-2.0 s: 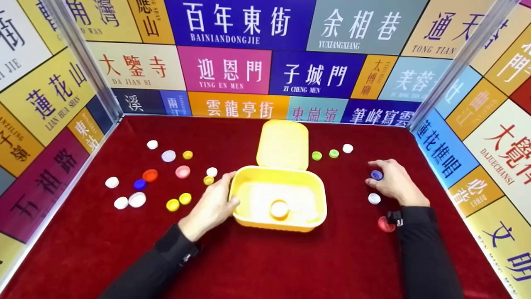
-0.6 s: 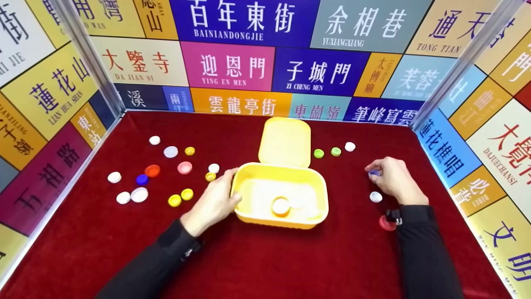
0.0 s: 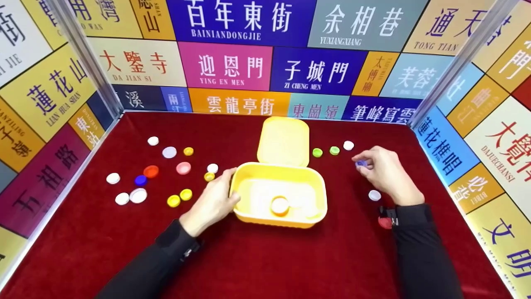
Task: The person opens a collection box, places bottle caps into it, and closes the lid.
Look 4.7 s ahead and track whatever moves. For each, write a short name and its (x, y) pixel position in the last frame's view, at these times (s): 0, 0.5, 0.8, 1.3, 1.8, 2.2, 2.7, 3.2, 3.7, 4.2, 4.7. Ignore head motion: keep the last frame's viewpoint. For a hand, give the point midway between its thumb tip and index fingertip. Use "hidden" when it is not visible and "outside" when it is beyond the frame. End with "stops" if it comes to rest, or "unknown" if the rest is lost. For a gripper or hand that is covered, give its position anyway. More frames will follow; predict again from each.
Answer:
blue bottle cap: (362, 164) (335, 167) (319, 175) (301, 200) (297, 211) stops
right hand: (360, 161) (333, 165) (317, 173) (301, 199) (300, 202) (301, 200) (304, 193) (331, 182) (366, 193) (380, 212) (382, 217)

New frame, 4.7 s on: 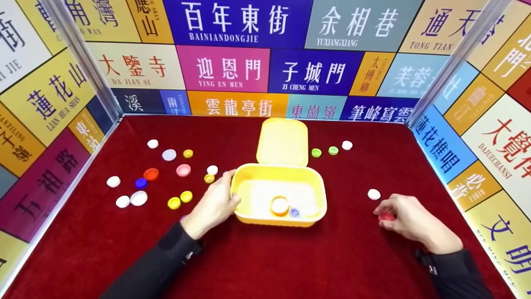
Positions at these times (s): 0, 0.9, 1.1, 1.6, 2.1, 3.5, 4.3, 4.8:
red bottle cap: (387, 217) (355, 191) (334, 185) (303, 186) (298, 195) (295, 198) stops
right hand: (381, 216) (349, 189) (331, 183) (301, 185) (297, 192) (330, 168) (360, 182) (371, 192)

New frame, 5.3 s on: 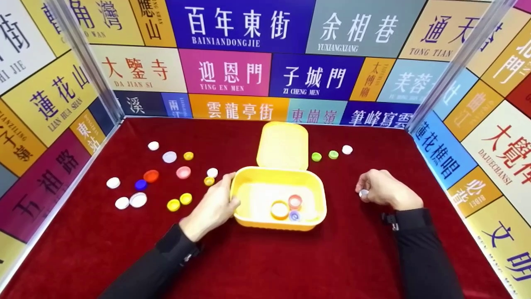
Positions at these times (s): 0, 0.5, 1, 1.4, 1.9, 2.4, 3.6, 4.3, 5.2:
white bottle cap: (364, 194) (351, 181) (326, 178) (306, 192) (295, 210) (295, 215) stops
right hand: (365, 191) (352, 179) (326, 176) (307, 191) (297, 207) (297, 205) (322, 162) (344, 145) (347, 151)

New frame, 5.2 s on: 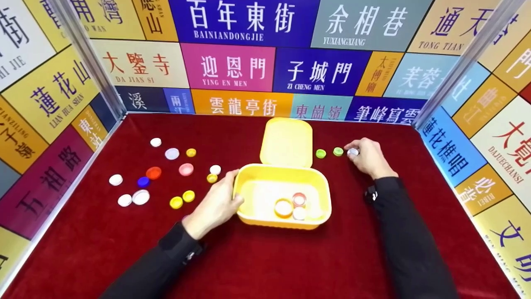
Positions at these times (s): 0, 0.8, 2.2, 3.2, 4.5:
white bottle cap: (353, 152) (328, 156) (284, 190) stops
right hand: (352, 147) (327, 152) (292, 188) (296, 176) (322, 149)

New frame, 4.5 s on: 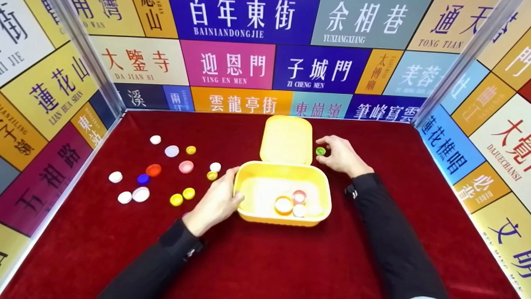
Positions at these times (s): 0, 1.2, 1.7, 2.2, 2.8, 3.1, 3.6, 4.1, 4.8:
green bottle cap: (320, 150) (321, 150) (309, 156) (297, 174) (294, 183) stops
right hand: (322, 146) (321, 148) (309, 155) (297, 174) (298, 180) (297, 179) (297, 175) (313, 154) (331, 145)

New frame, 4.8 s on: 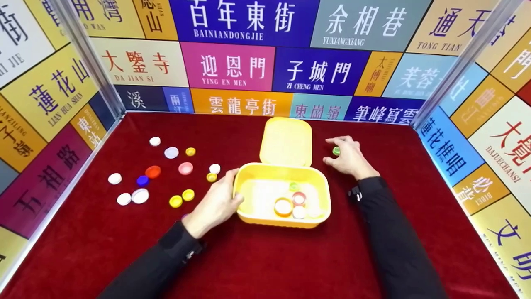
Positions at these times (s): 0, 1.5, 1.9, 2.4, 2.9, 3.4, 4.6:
green bottle cap: (336, 151) (336, 162) (335, 161) (321, 154) (309, 171) (306, 180) (310, 191)
right hand: (330, 146) (335, 158) (335, 156) (322, 152) (309, 168) (306, 180) (304, 173)

